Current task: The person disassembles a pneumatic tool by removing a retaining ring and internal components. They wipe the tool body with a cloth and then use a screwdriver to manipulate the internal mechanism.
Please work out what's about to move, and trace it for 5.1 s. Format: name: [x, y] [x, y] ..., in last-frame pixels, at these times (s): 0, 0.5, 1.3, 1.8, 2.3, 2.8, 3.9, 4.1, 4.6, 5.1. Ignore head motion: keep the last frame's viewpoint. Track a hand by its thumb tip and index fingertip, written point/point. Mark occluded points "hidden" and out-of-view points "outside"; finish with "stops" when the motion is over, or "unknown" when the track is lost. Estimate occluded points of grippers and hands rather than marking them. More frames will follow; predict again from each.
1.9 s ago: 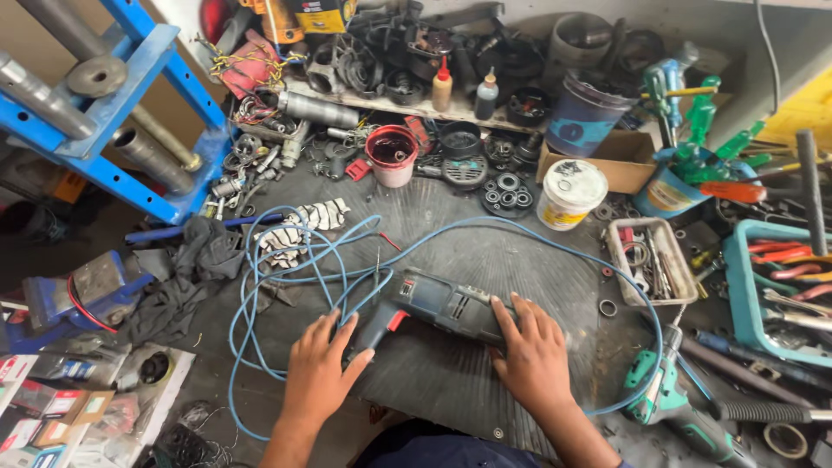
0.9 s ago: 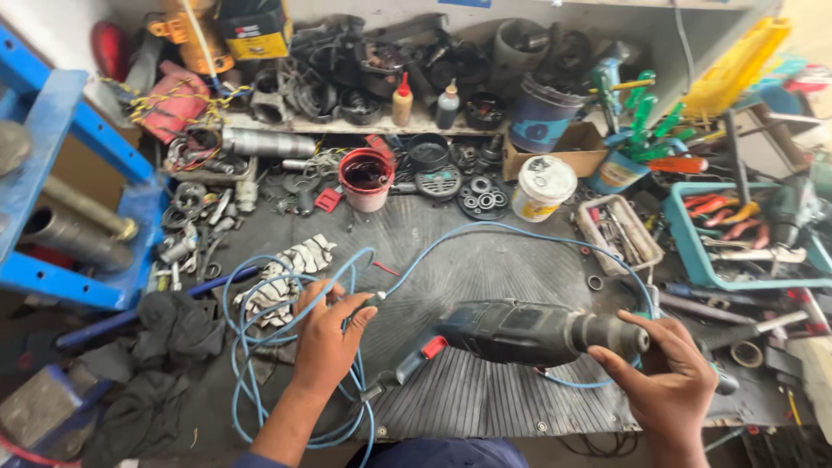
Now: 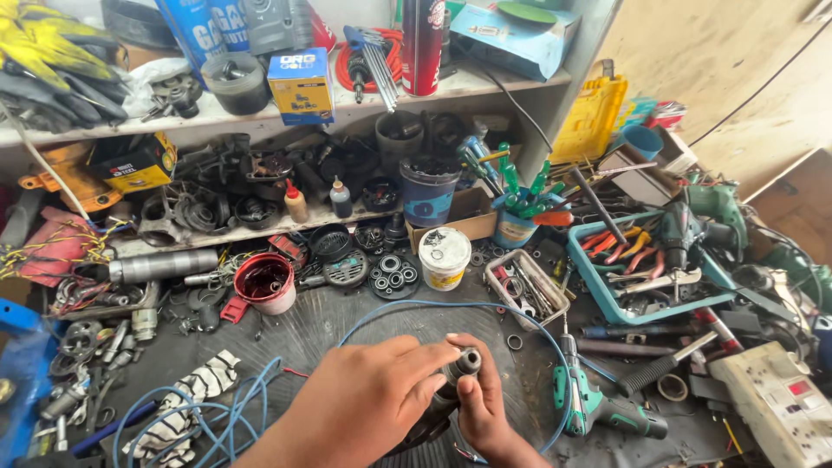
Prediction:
dark gray corded rotary hammer drill: [435, 409] [413, 425] [429, 413] [442, 404] [446, 405] [444, 385] [458, 404] [458, 394] stops
small green-handled screwdriver: hidden hidden hidden hidden hidden hidden [433, 379] [459, 387] [463, 378] [463, 380]
small black rubber chuck cap: [468, 360] [464, 359] hidden hidden [500, 339] [453, 342] [467, 337] stops
black chuck sleeve: [455, 373] hidden hidden hidden [460, 390] [453, 372] [472, 395] [465, 385] stops
left hand: [428, 387]/[449, 351] [440, 379]/[429, 365] [440, 398]/[439, 394] [432, 410]/[448, 377] [483, 426]/[437, 364] [469, 389]/[451, 349] [431, 422]/[436, 388] [435, 424]/[439, 400] stops
right hand: [468, 382]/[455, 342] [453, 374]/[446, 330] [453, 377]/[446, 340] [447, 372]/[440, 348] [501, 356]/[481, 321] [443, 353]/[445, 330] [491, 405]/[465, 378] [484, 393]/[449, 378] [485, 390]/[462, 366] [483, 385]/[461, 364]

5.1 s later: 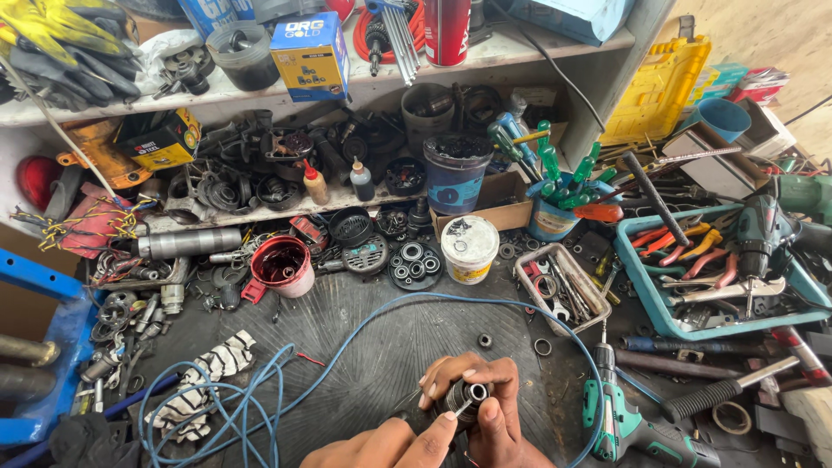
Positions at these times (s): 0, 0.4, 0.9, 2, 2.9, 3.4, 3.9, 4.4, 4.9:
dark gray corded rotary hammer drill: [460, 407] [451, 412] [453, 417] [462, 418] [429, 429] [444, 426] [455, 410] [448, 409] [447, 391]
small green-handled screwdriver: [460, 411] [462, 413] [460, 423] [459, 422] [348, 385] [327, 415] stops
black chuck sleeve: [468, 398] [469, 399] [469, 404] [474, 408] [466, 409] [457, 407] [463, 401] [456, 397] [455, 381]
small metal retaining ring: hidden hidden hidden hidden hidden hidden hidden [509, 307] [505, 331]
left hand: [430, 444]/[443, 419] [450, 432]/[452, 422] [439, 442]/[447, 428] [439, 448]/[449, 429] [350, 394]/[344, 378] [417, 409]/[423, 387] [485, 442]/[437, 333] [476, 427]/[463, 371] [470, 411]/[460, 356]
right hand: [492, 407]/[468, 380] [488, 403]/[469, 379] [489, 417]/[471, 386] [489, 423]/[479, 390] [480, 411]/[477, 379] [487, 397]/[471, 383] [493, 391]/[468, 377] [513, 320]/[508, 308] [505, 334]/[503, 320]

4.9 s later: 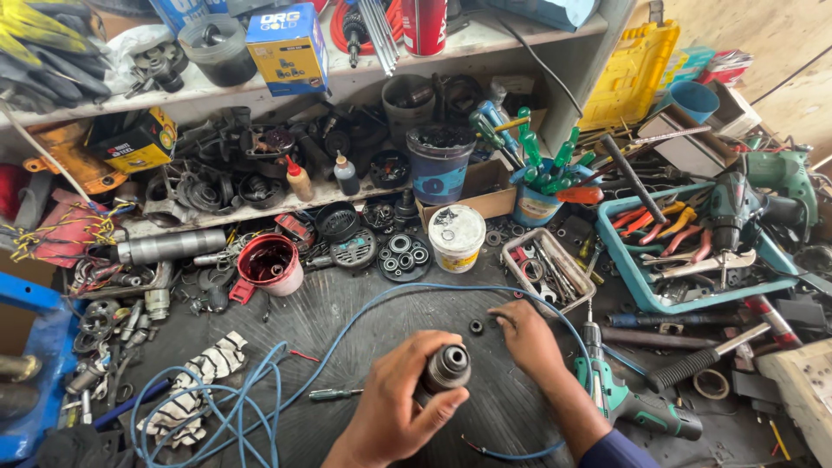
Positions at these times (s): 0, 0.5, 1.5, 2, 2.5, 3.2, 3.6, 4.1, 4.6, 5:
dark gray corded rotary hammer drill: [442, 374] [457, 400] [462, 409] [459, 402] [448, 395] [444, 398] [403, 419] [422, 436] [443, 396] [425, 385]
small green-handled screwdriver: [333, 394] [333, 394] [333, 394] [333, 394] [333, 394] [333, 394] [343, 394] [356, 389] [412, 367] [393, 354]
teal cordless drill: [620, 400] [620, 400] [620, 400] [620, 400] [620, 400] [620, 400] [620, 400] [620, 400] [620, 400] [602, 388]
black chuck sleeve: [450, 364] [467, 390] [473, 402] [470, 392] [464, 383] [466, 383] [469, 377] [487, 414] [463, 370] [442, 358]
left hand: [465, 391]/[453, 340] [482, 424]/[464, 365] [489, 431]/[471, 372] [484, 423]/[468, 366] [484, 415]/[445, 348] [468, 428]/[416, 333] [341, 406]/[337, 383] [363, 399]/[351, 375] [467, 411]/[431, 357] [452, 397]/[418, 354]
right hand: [495, 318]/[492, 305] [487, 409]/[474, 367] [488, 321]/[494, 306] [487, 319]/[486, 304] [471, 412]/[466, 359] [461, 414]/[442, 363] [460, 426]/[466, 402] [459, 447]/[468, 431] [508, 384]/[488, 321] [568, 403]/[612, 350]

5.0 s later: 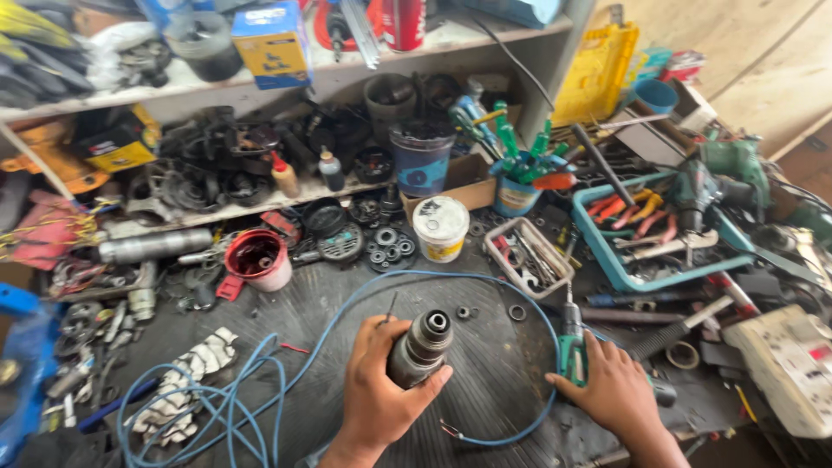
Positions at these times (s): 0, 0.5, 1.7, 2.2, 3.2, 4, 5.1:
dark gray corded rotary hammer drill: [416, 356] [366, 371] [345, 405] [420, 402] [414, 399] [425, 407] [410, 402]
small green-handled screwdriver: [386, 319] [330, 325] [300, 360] [375, 365] hidden hidden [383, 410]
teal cordless drill: [582, 361] [607, 388] [475, 348] stops
black chuck sleeve: [432, 330] [368, 338] [352, 377] [434, 385] [419, 392] [428, 403] [418, 398]
left hand: [442, 367]/[409, 328] [401, 380]/[369, 344] [384, 424]/[355, 373] [458, 414]/[420, 362] [359, 410]/[348, 391] [399, 414]/[370, 412] [360, 423]/[365, 412]
right hand: [552, 379]/[590, 327] [592, 423]/[608, 335] [492, 462]/[490, 421] [544, 400]/[537, 358] [408, 415]/[388, 375] [409, 428]/[404, 388] [410, 419]/[398, 388]

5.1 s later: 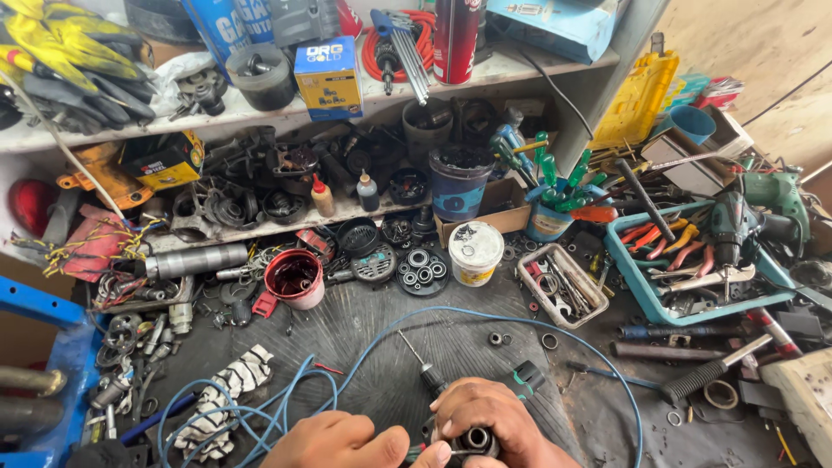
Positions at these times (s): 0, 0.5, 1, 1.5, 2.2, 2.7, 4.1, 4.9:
dark gray corded rotary hammer drill: [468, 446] [465, 446] [465, 444] [447, 447] [456, 445] [471, 445] [466, 449] [463, 437]
small green-handled screwdriver: [442, 452] [451, 457] [420, 464] [410, 431] [394, 376] [442, 381] hidden [438, 372]
black chuck sleeve: [476, 442] [477, 440] [472, 428] [471, 429] [467, 427] [477, 435] [405, 338] hidden
dark metal washer: hidden hidden hidden hidden hidden [519, 324] [505, 346] [505, 346]
left hand: [416, 462]/[422, 451] [429, 461]/[418, 456] [454, 461]/[431, 416] outside/[665, 424] [411, 387]/[401, 344] [515, 459]/[481, 397] [423, 356]/[408, 320] outside/[467, 406]
right hand: [470, 464]/[454, 429] [475, 463]/[452, 421] [492, 428]/[448, 410] [493, 432]/[450, 408] [496, 430]/[452, 401] [518, 329]/[518, 315] outside/[486, 402] outside/[494, 381]

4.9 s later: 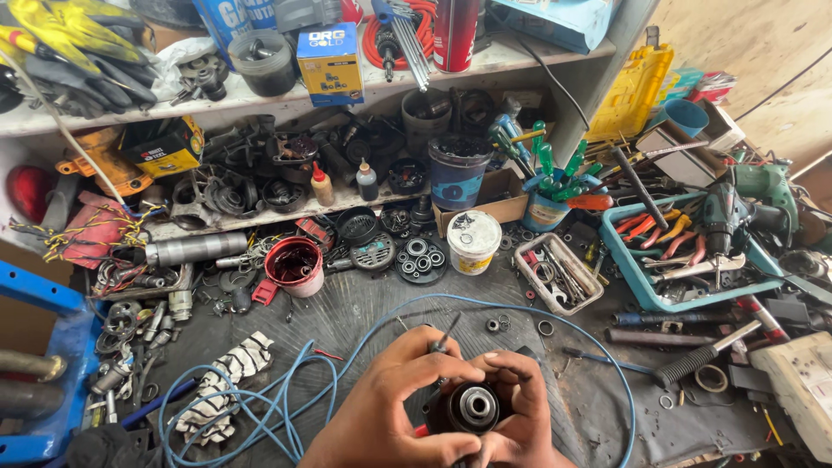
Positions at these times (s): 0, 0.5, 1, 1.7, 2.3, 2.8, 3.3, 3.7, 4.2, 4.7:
small green-handled screwdriver: [438, 346] [439, 348] [448, 338] [424, 349] [421, 351] [375, 390] [360, 446] [384, 447] [404, 452] [385, 446]
left hand: [462, 446]/[466, 378] [467, 434]/[471, 380] [479, 399]/[478, 374] [488, 421]/[463, 371] [486, 423]/[460, 370] [441, 425]/[387, 351] [391, 445]/[403, 413] [419, 444]/[414, 416] [443, 439]/[431, 420] [422, 439]/[420, 425]
right hand: [483, 464]/[491, 358] outside/[489, 356] [507, 385]/[497, 357] [505, 316]/[502, 315] [519, 319]/[522, 318] [505, 367]/[448, 351] [485, 397]/[448, 386] [480, 404]/[448, 388] stops

